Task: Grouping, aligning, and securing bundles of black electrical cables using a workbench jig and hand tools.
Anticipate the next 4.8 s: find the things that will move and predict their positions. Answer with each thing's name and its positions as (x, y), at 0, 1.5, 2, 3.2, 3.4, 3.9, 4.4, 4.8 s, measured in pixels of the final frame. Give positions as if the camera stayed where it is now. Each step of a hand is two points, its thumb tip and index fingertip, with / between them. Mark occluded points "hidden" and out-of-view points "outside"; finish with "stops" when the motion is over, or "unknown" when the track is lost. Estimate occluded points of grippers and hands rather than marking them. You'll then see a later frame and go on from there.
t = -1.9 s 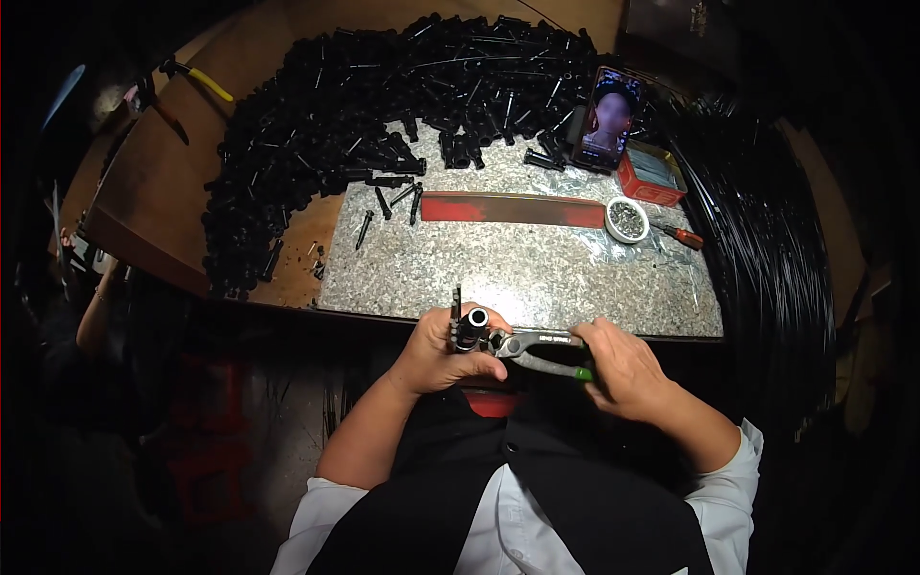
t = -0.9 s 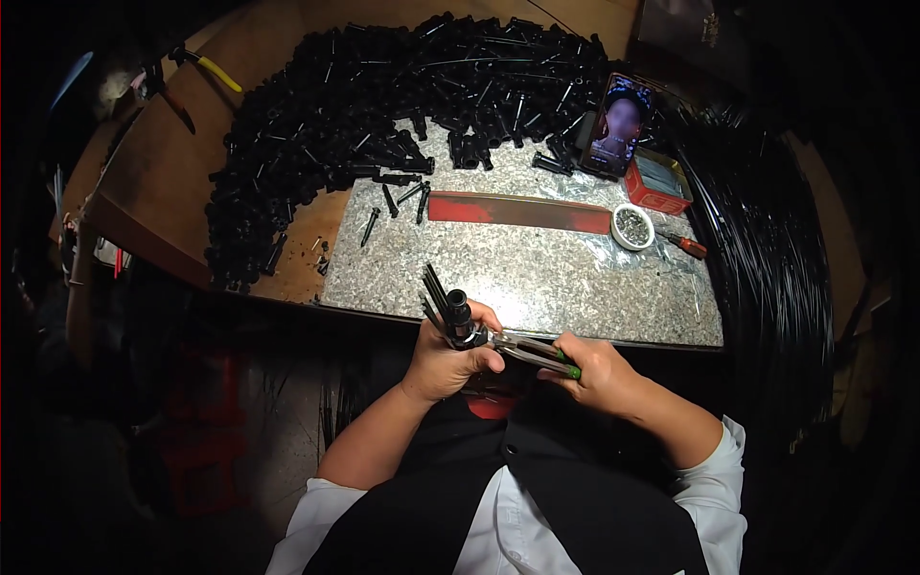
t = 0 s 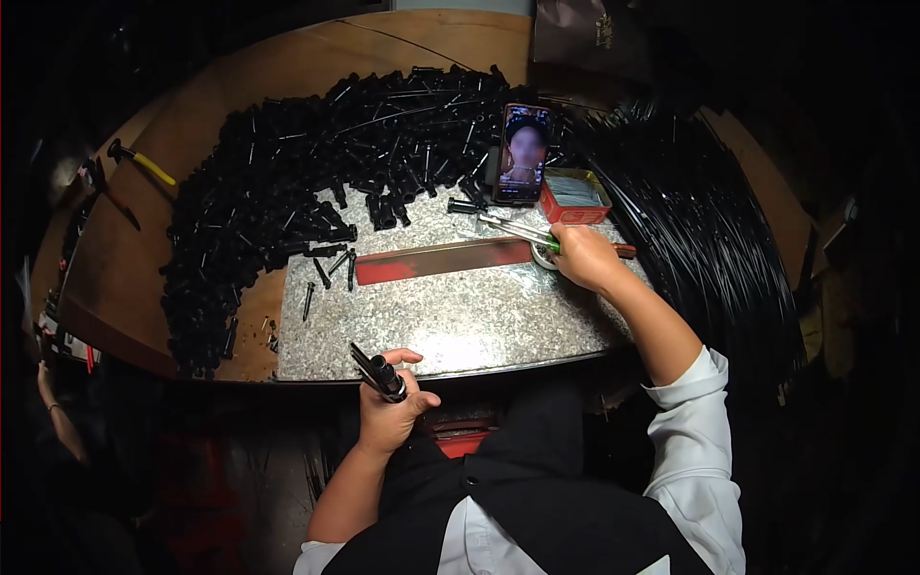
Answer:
green-handled pincers: (523, 231) (504, 278) (438, 333) (433, 338) (434, 341) (431, 351) (421, 369) (435, 378)
bundle of long black rods: (381, 375) (427, 396) (399, 385) (380, 381) (379, 381) (378, 382) (370, 380) (330, 385)
left hand: (443, 394)/(416, 358) (481, 420)/(450, 345) (461, 406)/(431, 348) (428, 413)/(403, 339) (426, 414)/(402, 339) (421, 414)/(400, 341) (421, 417)/(395, 341) (372, 425)/(384, 355)
right hand: (561, 252)/(560, 241) (463, 331)/(459, 340) (447, 348)/(450, 340) (417, 387)/(420, 384) (416, 386)/(418, 383) (416, 389)/(411, 382) (404, 396)/(407, 384) (471, 413)/(454, 377)

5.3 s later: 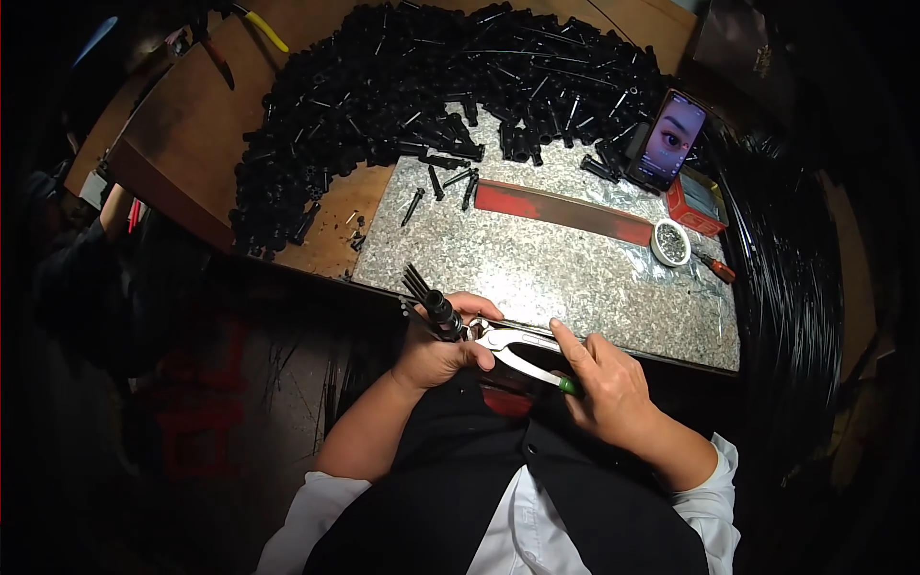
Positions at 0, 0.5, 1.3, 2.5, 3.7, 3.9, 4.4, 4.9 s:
green-handled pincers: (523, 352) (539, 351) (554, 360) (559, 363) (673, 306) stops
bundle of long black rods: (436, 309) (456, 315) (441, 316) (418, 323) (360, 298) (410, 312) (619, 370) (549, 355)
left hand: (484, 367)/(496, 314) (513, 375)/(509, 324) (497, 378)/(498, 322) (491, 373)/(481, 321) (337, 251)/(355, 296) (270, 239)/(312, 290) (435, 308)/(521, 361) (553, 368)/(531, 291)
right hand: (572, 386)/(558, 323) (583, 367)/(575, 317) (591, 385)/(578, 332) (589, 385)/(562, 337) (541, 374)/(553, 333) (509, 425)/(501, 391) (690, 398)/(672, 365) (519, 388)/(536, 376)

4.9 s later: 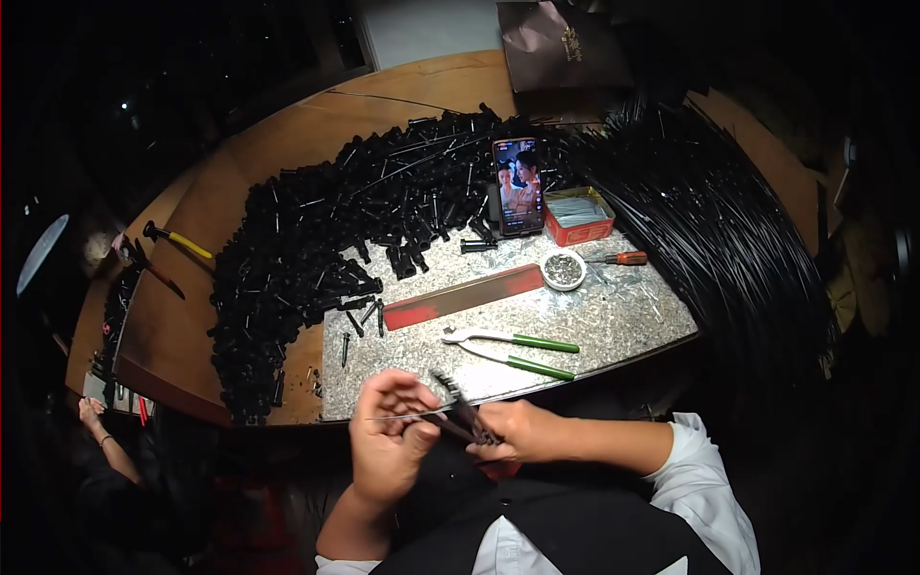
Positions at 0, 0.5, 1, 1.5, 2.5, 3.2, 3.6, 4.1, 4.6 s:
bundle of long black rods: (469, 420) (461, 437) (453, 379) (458, 367) (457, 363) (459, 361) (459, 361) (456, 361) (452, 365)
black plastic end cap: hidden hidden hidden hidden hidden (393, 304) (416, 313) (419, 318) (419, 327)
left hand: (437, 431)/(413, 383) (406, 398)/(403, 387) (434, 370)/(432, 368) (431, 356)/(433, 342) (275, 361)/(277, 359) (387, 320)/(384, 289) (409, 328)/(412, 297) (416, 336)/(416, 303) (419, 342)/(418, 315)
right hand: (474, 453)/(488, 438) (470, 475)/(479, 457) (446, 395)/(466, 387) (446, 377)/(462, 367) (445, 364)/(458, 352) (444, 350)/(460, 344) (449, 352)/(434, 333) (443, 351)/(451, 344) (438, 363)/(448, 352)

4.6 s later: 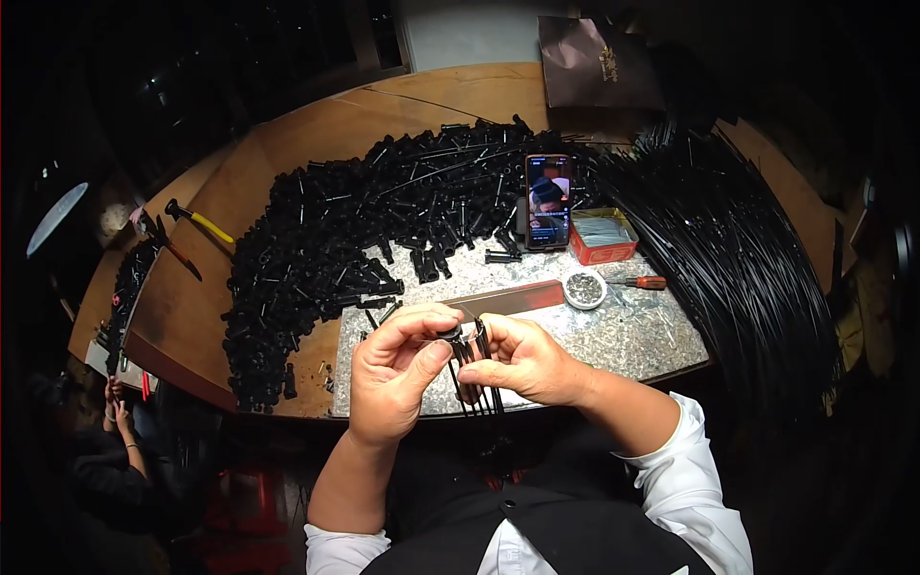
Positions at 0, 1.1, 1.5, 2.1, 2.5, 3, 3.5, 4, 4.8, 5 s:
green-handled pincers: (544, 357) (544, 357) (544, 357) (544, 357) (544, 357) (544, 357) (544, 357) (544, 357) (507, 356) (504, 357)
bundle of long black rods: (476, 374) (467, 380) (467, 381) (456, 390) (455, 386) (445, 370) (435, 387) (424, 395) (411, 398) (403, 400)
black plastic end cap: (448, 333) (448, 344) (446, 344) (439, 356) (441, 352) (419, 345) (411, 358) (408, 375) (408, 391) (400, 394)
left hand: (447, 349)/(448, 322) (436, 357)/(444, 339) (441, 361)/(446, 326) (427, 368)/(447, 338) (427, 364)/(448, 335) (436, 361)/(395, 298) (427, 372)/(411, 349) (429, 388)/(420, 366) (418, 380)/(410, 375) (416, 388)/(403, 380)
right hand: (461, 370)/(471, 360) (461, 371)/(450, 379) (461, 373)/(443, 383) (458, 382)/(444, 399) (450, 376)/(445, 391) (428, 382)/(446, 370) (432, 384)/(442, 383) (427, 398)/(439, 391) (506, 395)/(513, 376) (523, 379)/(533, 358)

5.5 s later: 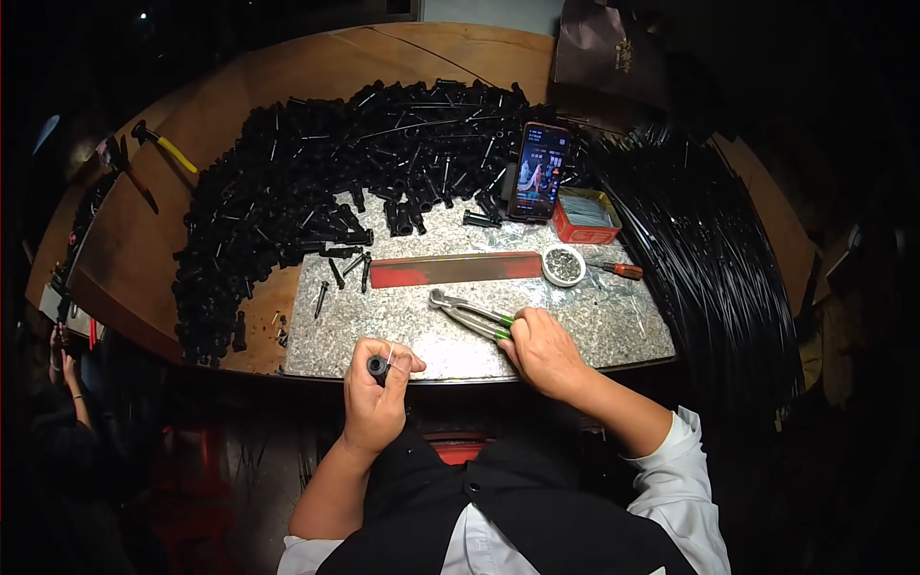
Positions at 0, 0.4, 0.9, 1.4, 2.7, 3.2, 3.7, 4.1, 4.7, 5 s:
green-handled pincers: (477, 316) (486, 318) (491, 335) (478, 360) (475, 415) (474, 390) (469, 389) (479, 404) (483, 398) (476, 396)
bundle of long black rods: (381, 372) (386, 372) (400, 376) (403, 379) (404, 402) (400, 393) (395, 388) (413, 391) stops
black plastic end cap: (377, 367) (382, 366) (397, 369) (397, 375) (399, 397) (396, 389) (390, 384) (409, 387) stops
left hand: (405, 355)/(395, 361) (412, 359)/(396, 364) (452, 392)/(404, 331) (455, 377)/(425, 356) (445, 442)/(434, 389) (439, 418)/(430, 385) (436, 420)/(424, 380) (461, 431)/(444, 386) (464, 428)/(442, 371) (461, 416)/(436, 366)
right hand: (505, 342)/(519, 335) (498, 363)/(528, 357) (527, 326)/(532, 308) (528, 357)/(531, 341) (512, 438)/(521, 417) (513, 411)/(519, 381) (514, 412)/(519, 372) (523, 440)/(505, 396) (525, 420)/(501, 400) (497, 423)/(504, 402)

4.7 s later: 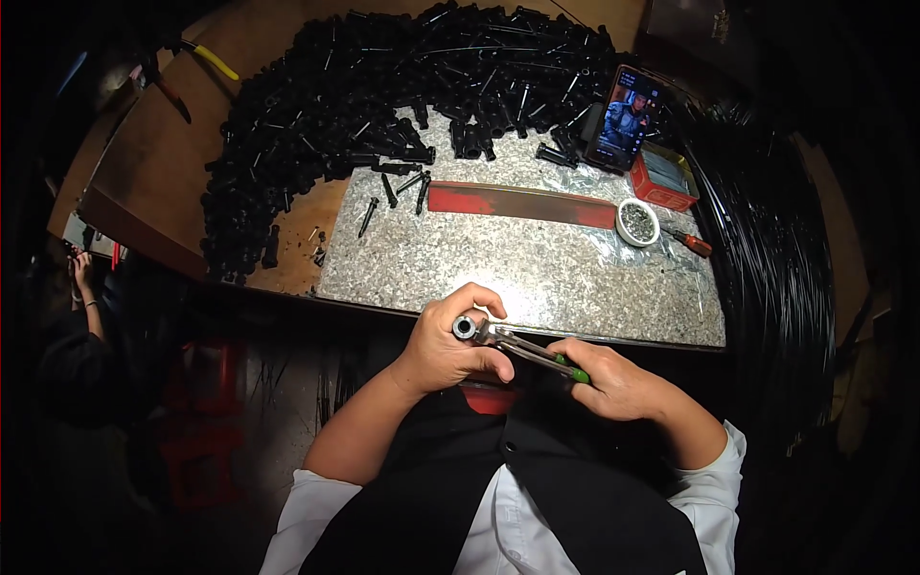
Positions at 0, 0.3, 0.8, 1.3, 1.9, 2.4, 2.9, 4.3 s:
green-handled pincers: (535, 352) (528, 350) (640, 251) (591, 196) (606, 189) (539, 303) (558, 347) (540, 277)
bundle of long black rods: (469, 331) (464, 330) (443, 329) (451, 344) (456, 337) (468, 342) (479, 353) (460, 356)
black plastic end cap: (464, 328) (460, 327) (440, 324) (449, 340) (455, 333) (465, 338) (477, 348) (458, 352)
left hand: (513, 386)/(495, 316) (512, 372)/(489, 309) (499, 352)/(468, 298) (512, 370)/(478, 306) (513, 363)/(481, 301) (526, 369)/(491, 301) (535, 382)/(504, 302) (506, 390)/(479, 300)
right hand: (571, 384)/(551, 358) (542, 381)/(552, 360) (632, 274)/(637, 275) (636, 221)/(632, 219) (641, 223)/(643, 215) (513, 326)/(517, 327) (498, 357)/(498, 350) (502, 326)/(498, 327)

